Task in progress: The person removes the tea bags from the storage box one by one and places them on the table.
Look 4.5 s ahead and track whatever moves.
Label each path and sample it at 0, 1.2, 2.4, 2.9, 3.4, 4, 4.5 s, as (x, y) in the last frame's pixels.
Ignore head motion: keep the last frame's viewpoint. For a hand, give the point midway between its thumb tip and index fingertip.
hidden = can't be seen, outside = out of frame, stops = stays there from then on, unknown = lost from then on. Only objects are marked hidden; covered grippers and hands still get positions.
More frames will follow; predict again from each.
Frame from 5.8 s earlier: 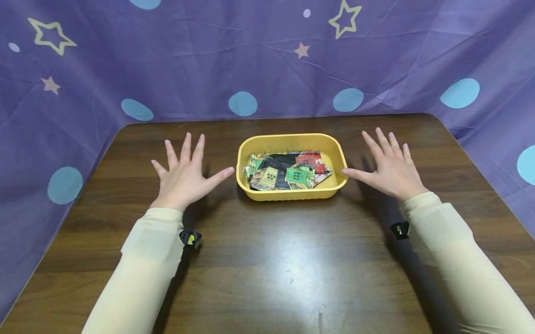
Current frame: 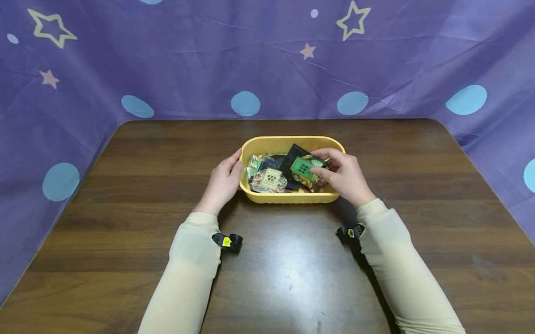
black tea bag with green label: (303, 168) (296, 167) (272, 224) (275, 229) (273, 232) stops
right hand: (305, 163) (303, 161) (271, 212) (271, 218) (272, 221) stops

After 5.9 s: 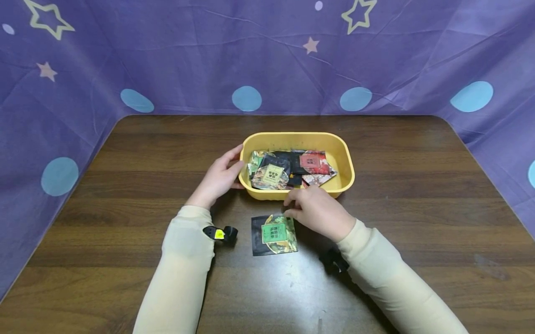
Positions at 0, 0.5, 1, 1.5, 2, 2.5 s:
right hand: (279, 211) (279, 201) (275, 179) (269, 168) stops

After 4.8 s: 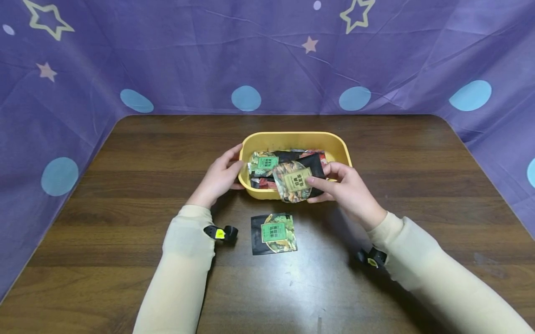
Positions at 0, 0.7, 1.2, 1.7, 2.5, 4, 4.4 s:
black tea bag with yellow label: (299, 178) (308, 220) (307, 231) stops
right hand: (306, 181) (317, 224) (316, 235) (313, 239) (315, 240) (303, 179) (290, 169)

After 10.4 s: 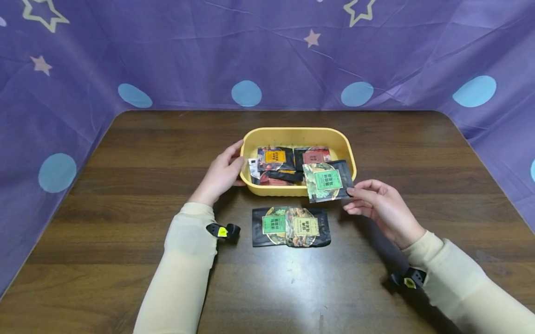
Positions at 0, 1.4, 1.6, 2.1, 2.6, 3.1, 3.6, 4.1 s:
black tea bag with light green label: (329, 181) (339, 206) (338, 215) (338, 223) stops
right hand: (343, 190) (353, 222) (354, 229) (355, 236) (353, 238) (356, 241) (358, 236) (346, 208)

